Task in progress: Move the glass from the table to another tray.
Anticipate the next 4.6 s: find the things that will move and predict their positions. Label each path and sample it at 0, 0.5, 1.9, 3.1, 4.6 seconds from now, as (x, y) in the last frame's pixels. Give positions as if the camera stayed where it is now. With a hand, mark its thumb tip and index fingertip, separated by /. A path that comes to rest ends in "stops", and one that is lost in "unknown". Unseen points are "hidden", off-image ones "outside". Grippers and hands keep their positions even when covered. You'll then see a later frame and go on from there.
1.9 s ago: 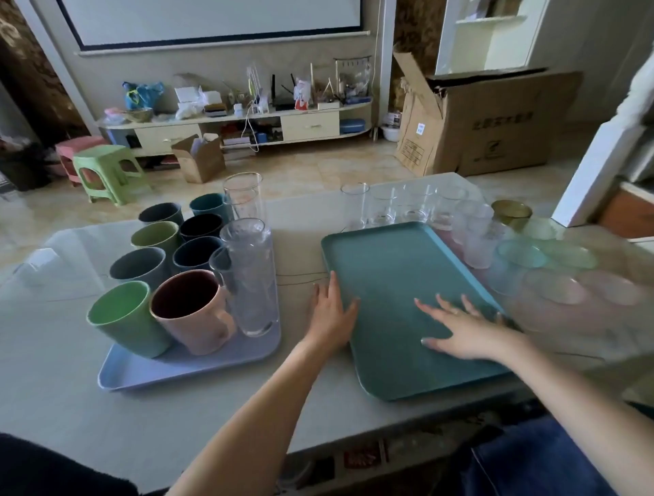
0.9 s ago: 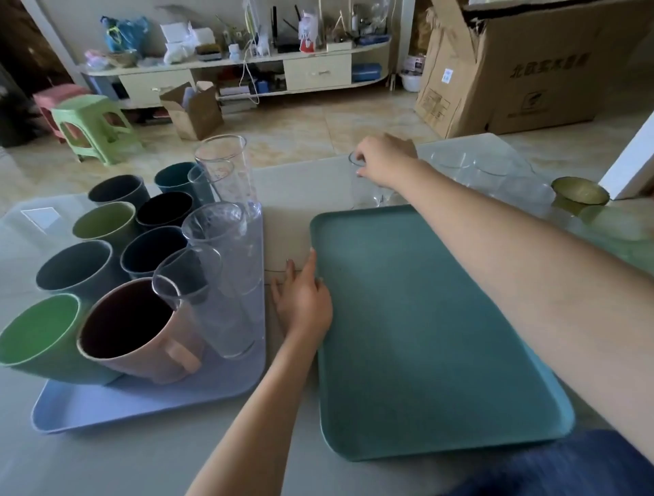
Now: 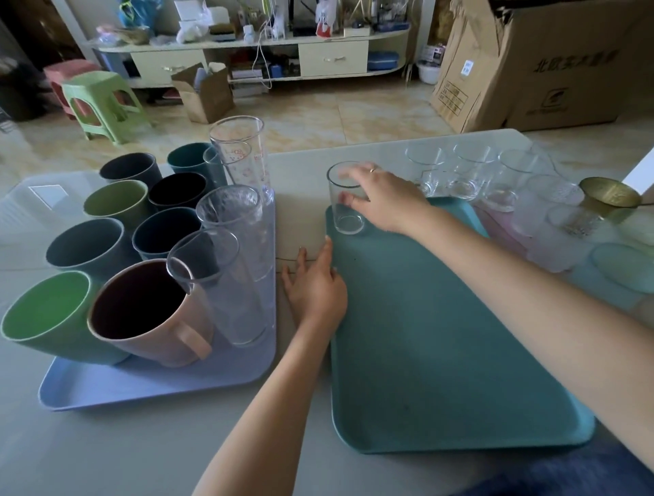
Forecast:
clear glass tumbler: (424, 172) (416, 172) (350, 251) (349, 241) (349, 241)
clear glass tumbler: (470, 172) (470, 172) (470, 172) (450, 170) (361, 290)
left hand: (326, 269)/(324, 233) (326, 268)/(324, 233) (326, 297)/(327, 255) (323, 290)/(327, 254) (326, 300)/(333, 282)
right hand: (340, 188)/(341, 173) (423, 169)/(418, 172) (359, 252)/(345, 242) (468, 162)/(463, 168) (439, 204)/(441, 189)

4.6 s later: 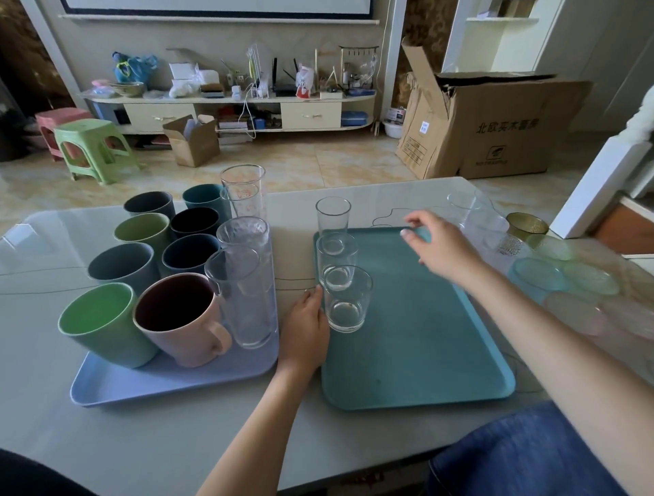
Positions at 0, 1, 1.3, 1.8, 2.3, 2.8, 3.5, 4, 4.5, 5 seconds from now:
clear glass tumbler: (460, 208) (434, 212) (451, 244) (366, 355) (358, 361) stops
frosted white glass: (484, 227) (484, 227) (484, 227) (484, 227) (484, 227) (484, 227) (477, 227) (389, 223) (379, 225) (380, 217)
left hand: (320, 308)/(324, 295) (317, 306)/(323, 295) (316, 307)/(321, 294) (318, 327)/(317, 299) (317, 326)/(311, 291) (334, 218)/(347, 215) (469, 226)/(467, 224) (388, 218)/(380, 219) (378, 229)/(373, 220) (481, 250)/(501, 237)
right hand: (403, 230)/(404, 219) (450, 203)/(444, 195) (471, 247)/(464, 241) (395, 358)/(382, 351) (396, 328)/(382, 326) (463, 302)/(454, 292) (452, 310)/(433, 289) (447, 325)/(423, 303) (446, 318)/(421, 302) (474, 318)/(468, 308)

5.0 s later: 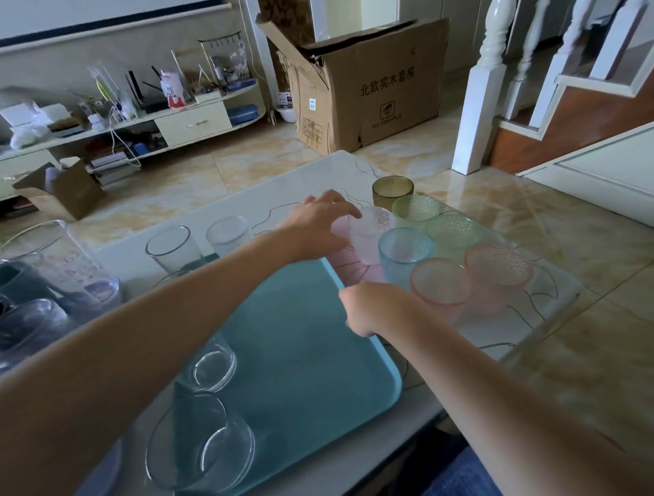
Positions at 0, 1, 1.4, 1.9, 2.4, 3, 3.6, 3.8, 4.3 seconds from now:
textured frosted white glass: (371, 234) (252, 280) (245, 272) stops
blue textured glass: (406, 256) (406, 256) (406, 256) (406, 256) (347, 232) (267, 327) stops
pink textured glass: (441, 289) (441, 289) (441, 289) (441, 289) (441, 289) (441, 289) (441, 289) (441, 289) (392, 298)
left hand: (343, 238)/(361, 215) (250, 281)/(246, 277) (234, 281)/(257, 251) (394, 265)/(416, 242) (336, 238)/(339, 238) (260, 342)/(266, 332) (266, 277)/(310, 257) (373, 299)/(403, 264) (377, 299)/(378, 308)
right hand: (355, 316)/(353, 304) (358, 324)/(354, 317) (358, 324)/(355, 318) (362, 322)/(355, 311) (361, 320)/(356, 315) (363, 330)/(351, 313) (368, 322)/(356, 326) (444, 277)/(431, 284) (512, 293)/(479, 268)

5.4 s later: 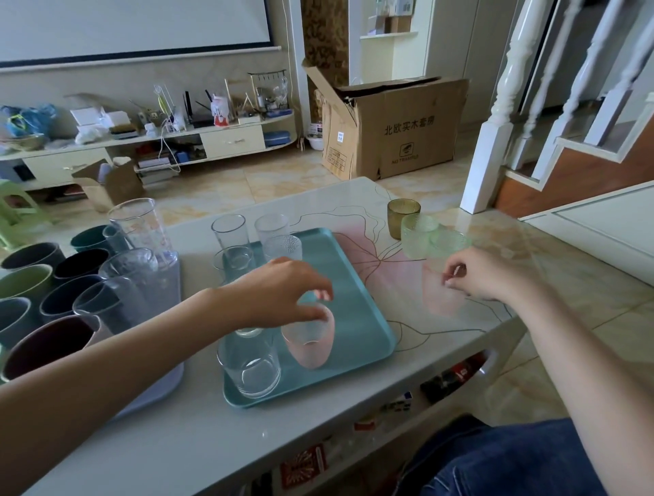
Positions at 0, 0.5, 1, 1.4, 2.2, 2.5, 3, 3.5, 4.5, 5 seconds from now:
pink textured glass: (443, 285) (349, 243) (322, 223) (316, 224) (310, 218) stops
amber glass: (403, 218) (403, 218) (403, 218) (403, 218) (404, 214) (385, 206) (327, 238) (334, 240) stops
green textured glass: (418, 235) (418, 235) (418, 235) (418, 235) (418, 235) (418, 235) (418, 235) (418, 235) (384, 220) (351, 270)
green textured glass: (449, 245) (449, 245) (449, 245) (449, 245) (449, 245) (449, 245) (449, 245) (449, 245) (442, 251) (419, 264)
left hand: (329, 313)/(336, 294) (349, 242)/(351, 237) (313, 223)/(317, 222) (303, 224)/(308, 225) (389, 214)/(396, 214) (377, 203)/(378, 202) (318, 238)/(321, 234) (342, 244)/(335, 234) (380, 224)/(376, 222) (350, 274)/(346, 271)
right hand: (445, 284)/(444, 285) (361, 246)/(358, 228) (350, 275)/(351, 251) (349, 281)/(350, 262) (355, 271)/(351, 264) (357, 279)/(350, 261) (365, 286)/(350, 263) (363, 276)/(348, 256) (435, 264)/(440, 269) (427, 272)/(419, 278)

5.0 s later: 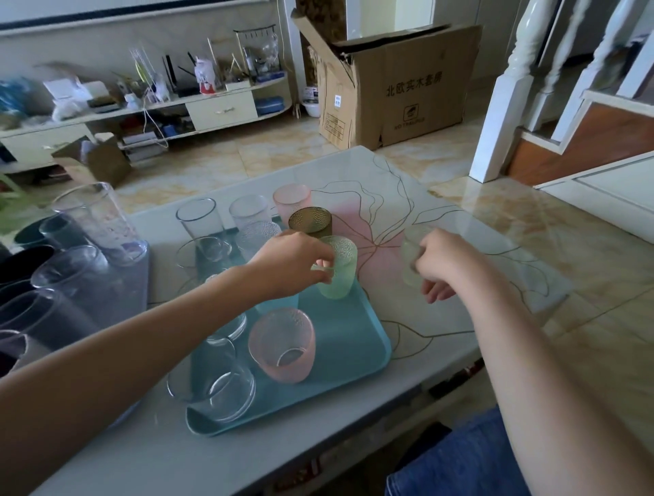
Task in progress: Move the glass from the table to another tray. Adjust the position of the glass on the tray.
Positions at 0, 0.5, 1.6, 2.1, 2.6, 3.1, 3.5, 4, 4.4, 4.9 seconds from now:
teal plastic tray: (281, 305) (281, 305) (281, 305) (282, 299) (307, 282) stops
tall clear glass: (204, 226) (204, 226) (204, 226) (204, 226) (204, 226) (204, 226) (204, 226) (272, 196) (276, 195) (279, 198)
clear glass tumbler: (206, 262) (206, 262) (206, 262) (206, 262) (206, 262) (206, 262) (206, 262) (261, 230) (267, 229) (269, 233)
frosted white glass: (251, 212) (251, 212) (251, 212) (251, 212) (251, 212) (251, 212) (251, 212) (251, 212) (251, 212) (313, 195)
pink textured glass: (292, 200) (292, 200) (292, 200) (292, 200) (292, 200) (292, 200) (292, 200) (344, 192) stops
green textured glass: (335, 267) (335, 267) (358, 260) stops
green textured glass: (420, 254) (411, 250) (367, 332) stops
left hand: (336, 270)/(331, 265) (323, 276)/(334, 251) (186, 385)/(188, 354) (197, 367)/(199, 334) (225, 321)/(234, 298) (197, 241)/(215, 242) (230, 195)/(254, 196) (243, 194)/(265, 196) (252, 194)/(274, 197) (270, 167)/(302, 188)
right hand: (430, 264)/(420, 270) (421, 257)/(413, 253) (412, 334)/(383, 314) (387, 334)/(393, 352) (391, 348)/(398, 360) (428, 233)/(415, 237) (410, 180)/(392, 186) (388, 178)/(369, 182) (390, 177)/(361, 181) (361, 159)/(332, 183)

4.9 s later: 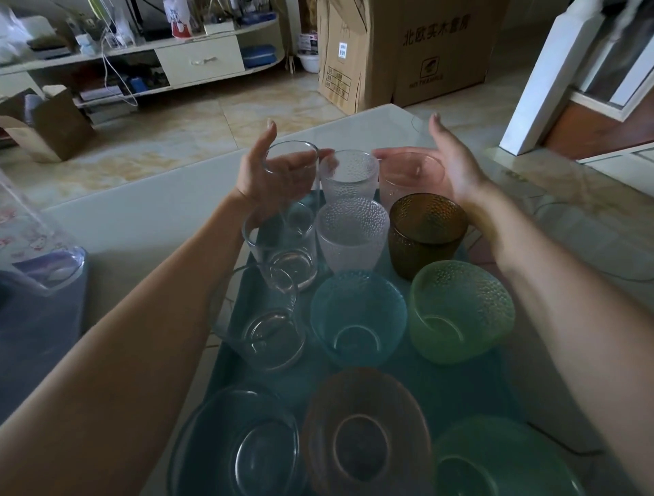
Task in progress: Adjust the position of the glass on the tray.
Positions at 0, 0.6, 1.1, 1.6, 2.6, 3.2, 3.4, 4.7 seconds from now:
tall clear glass: (293, 184) (287, 195) stops
clear glass tumbler: (240, 450) (240, 450) (240, 450) (240, 450) (263, 383) (253, 412) (263, 386) (264, 377)
pink textured glass: (366, 435) (366, 435) (366, 435) (366, 435) (360, 399) (357, 414) stops
pink textured glass: (412, 178) (413, 194) stops
green textured glass: (501, 465) (501, 465) (501, 465) (501, 465) (477, 431) outside outside (472, 428)
left hand: (278, 132)/(324, 165) (272, 141)/(320, 203) (184, 191)/(239, 194) (137, 441)/(143, 368) (231, 371)/(222, 304) outside/(207, 374) (285, 463)/(230, 362) (273, 449)/(231, 383)
right hand: (428, 120)/(377, 160) (423, 131)/(369, 175) (547, 148)/(465, 167) outside (328, 438)/(527, 456) outside/(447, 435) (357, 469)/(360, 428) (461, 462)/(525, 374)

